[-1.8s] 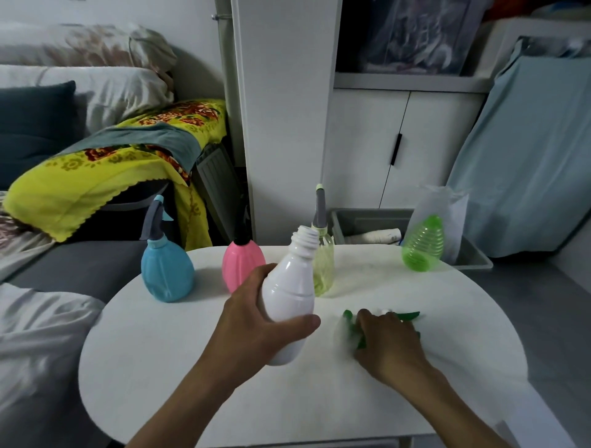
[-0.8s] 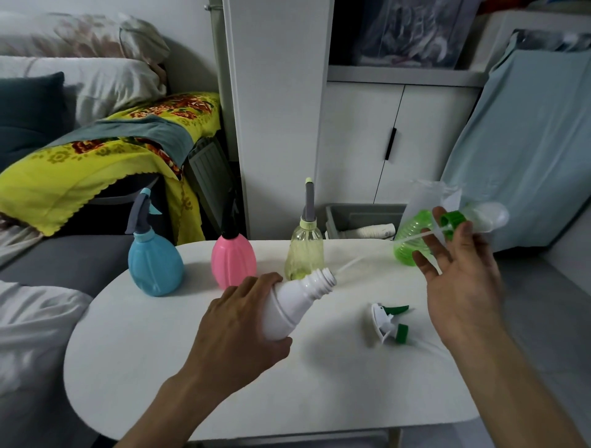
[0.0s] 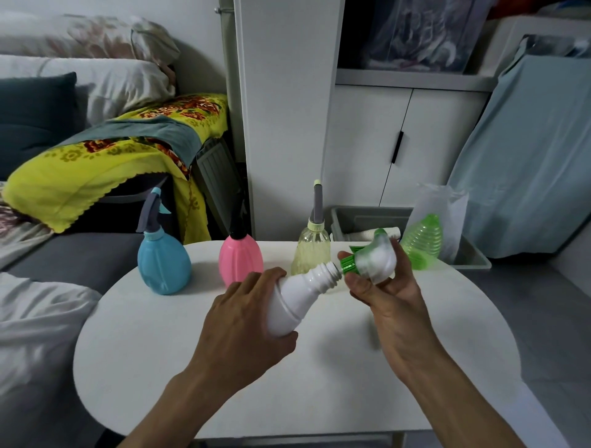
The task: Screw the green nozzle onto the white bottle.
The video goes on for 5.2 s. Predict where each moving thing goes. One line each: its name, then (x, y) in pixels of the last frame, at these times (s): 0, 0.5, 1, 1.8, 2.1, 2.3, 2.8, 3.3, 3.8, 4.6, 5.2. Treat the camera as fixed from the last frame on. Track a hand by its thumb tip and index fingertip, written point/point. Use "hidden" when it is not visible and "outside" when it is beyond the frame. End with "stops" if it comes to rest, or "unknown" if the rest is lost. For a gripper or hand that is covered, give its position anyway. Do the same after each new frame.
white plastic bottle: (288, 303) (290, 307) (288, 308) (273, 315) (272, 317) (269, 316) (270, 314) (272, 317) stops
green nozzle with translucent cover: (372, 259) (367, 262) (364, 273) (359, 301) (360, 308) (357, 308) (359, 305) (363, 306) (361, 312) (365, 309) (366, 313)
left hand: (296, 346)/(282, 281) (297, 351)/(286, 283) (286, 348)/(288, 287) (272, 354)/(282, 290) (268, 355)/(284, 291) (263, 352)/(280, 290) (264, 349)/(278, 287) (264, 351)/(281, 288) (263, 353)/(279, 288) (263, 356)/(279, 292) (263, 360)/(282, 294)
right hand: (346, 284)/(372, 236) (343, 285)/(357, 243) (335, 297)/(356, 253) (333, 322)/(339, 291) (334, 329)/(339, 301) (331, 328)/(334, 302) (330, 327)/(338, 289) (333, 322)/(340, 286) (330, 331)/(337, 283) (335, 321)/(337, 282) (334, 322)/(335, 285)

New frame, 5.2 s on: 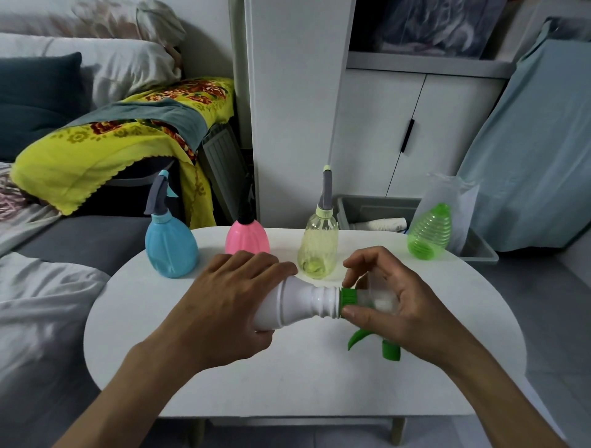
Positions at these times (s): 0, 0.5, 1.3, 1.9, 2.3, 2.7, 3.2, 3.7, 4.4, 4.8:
white plastic bottle: (282, 304) (304, 308) (332, 356) (343, 343) (347, 334) (361, 330) (366, 308) (401, 227) (385, 238) (398, 238)
green nozzle with translucent cover: (377, 298) (395, 270) (413, 250) (423, 242) (428, 239) (431, 235) (424, 234) (442, 180) (401, 194) (402, 195)
left hand: (271, 342)/(291, 279) (308, 359)/(310, 280) (330, 376)/(356, 344) (350, 383)/(360, 336) (357, 377)/(358, 328) (363, 369)/(362, 318) (357, 360)/(342, 293) (337, 310)/(326, 263) (322, 306)/(334, 282) (325, 301)/(332, 273)
right hand: (344, 307)/(345, 270) (404, 239)/(370, 245) (368, 268)/(375, 292) (395, 262)/(384, 275) (365, 260)/(392, 278) (362, 260)/(390, 273) (357, 265)/(361, 263) (386, 214)/(396, 213) (373, 226)/(388, 222) (424, 236)/(435, 223)

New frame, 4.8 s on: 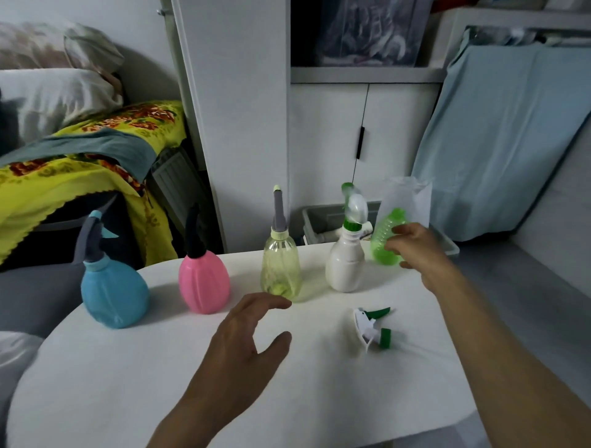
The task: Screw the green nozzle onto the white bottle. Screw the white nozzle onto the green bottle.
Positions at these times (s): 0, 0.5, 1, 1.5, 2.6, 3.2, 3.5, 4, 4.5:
green ribbed bottle: (388, 237) (392, 232) (427, 292) (225, 424) (234, 360) (228, 364) (222, 381) (227, 377) (212, 410)
white nozzle with green trigger: (370, 329) (370, 329) (370, 329) hidden (428, 230) (337, 284) (331, 287) (328, 301) (317, 305)
left hand: (286, 334)/(290, 303) (298, 330)/(299, 300) (314, 328)/(300, 280) (303, 383)/(272, 300) (262, 367)/(255, 294) (256, 369)/(251, 290) (256, 375)/(258, 295) (252, 382)/(255, 299) (251, 415)/(262, 320)
right hand: (384, 243)/(394, 228) (382, 233)/(402, 230) (398, 240)/(403, 239) (346, 316)/(344, 310) (414, 256)/(432, 217) (316, 319)/(340, 251) (322, 316)/(338, 252) (307, 328)/(327, 267) (314, 342)/(290, 300)

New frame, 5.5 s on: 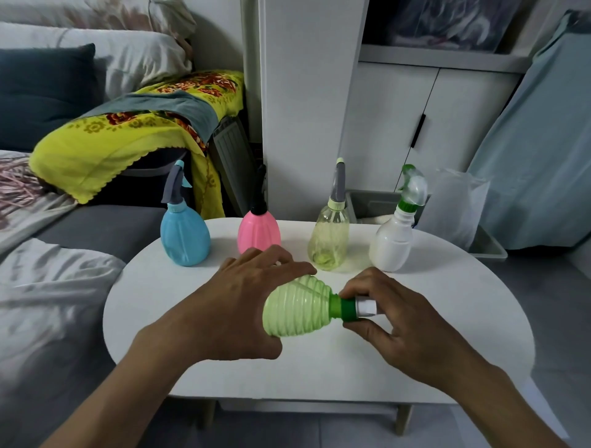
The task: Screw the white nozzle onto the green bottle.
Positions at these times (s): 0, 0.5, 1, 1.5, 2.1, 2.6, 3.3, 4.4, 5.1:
green ribbed bottle: (297, 307) (305, 298) (311, 297) (314, 294) (314, 293) (320, 302) (346, 325) (370, 335) (375, 320)
white nozzle with green trigger: (364, 308) (381, 294) (384, 295) (387, 292) (386, 295) (394, 312) (411, 220) (441, 246) (427, 253)
left hand: (287, 347)/(317, 268) (300, 340)/(321, 260) (301, 337)/(322, 259) (303, 328)/(323, 256) (301, 329)/(323, 257) (333, 343)/(330, 269) (346, 284)/(364, 291) (382, 365)/(377, 308) (397, 364)/(373, 288)
right hand: (342, 323)/(340, 299) (354, 305)/(363, 273) (359, 297)/(364, 265) (357, 295)/(367, 257) (355, 295)/(365, 257) (378, 268)/(365, 262) (410, 250)/(380, 244) (398, 258)/(412, 289) (369, 267)/(377, 268)

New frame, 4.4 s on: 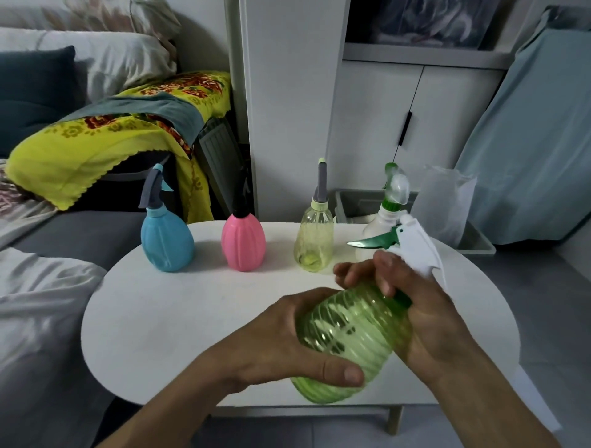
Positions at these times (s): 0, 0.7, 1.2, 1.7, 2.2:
green ribbed bottle: (346, 340) (352, 324) (374, 290) (462, 222) (437, 242)
white nozzle with green trigger: (413, 248) (402, 254) (412, 216) (483, 166) (457, 199)
left hand: (357, 371)/(355, 311) (375, 368)/(352, 290) (403, 338)/(367, 260) (374, 331)/(364, 278) (368, 345)/(368, 294)
right hand: (370, 261)/(386, 292) (344, 270)/(353, 270) (369, 300)/(378, 253) (442, 213)/(470, 201) (426, 237)/(452, 218)

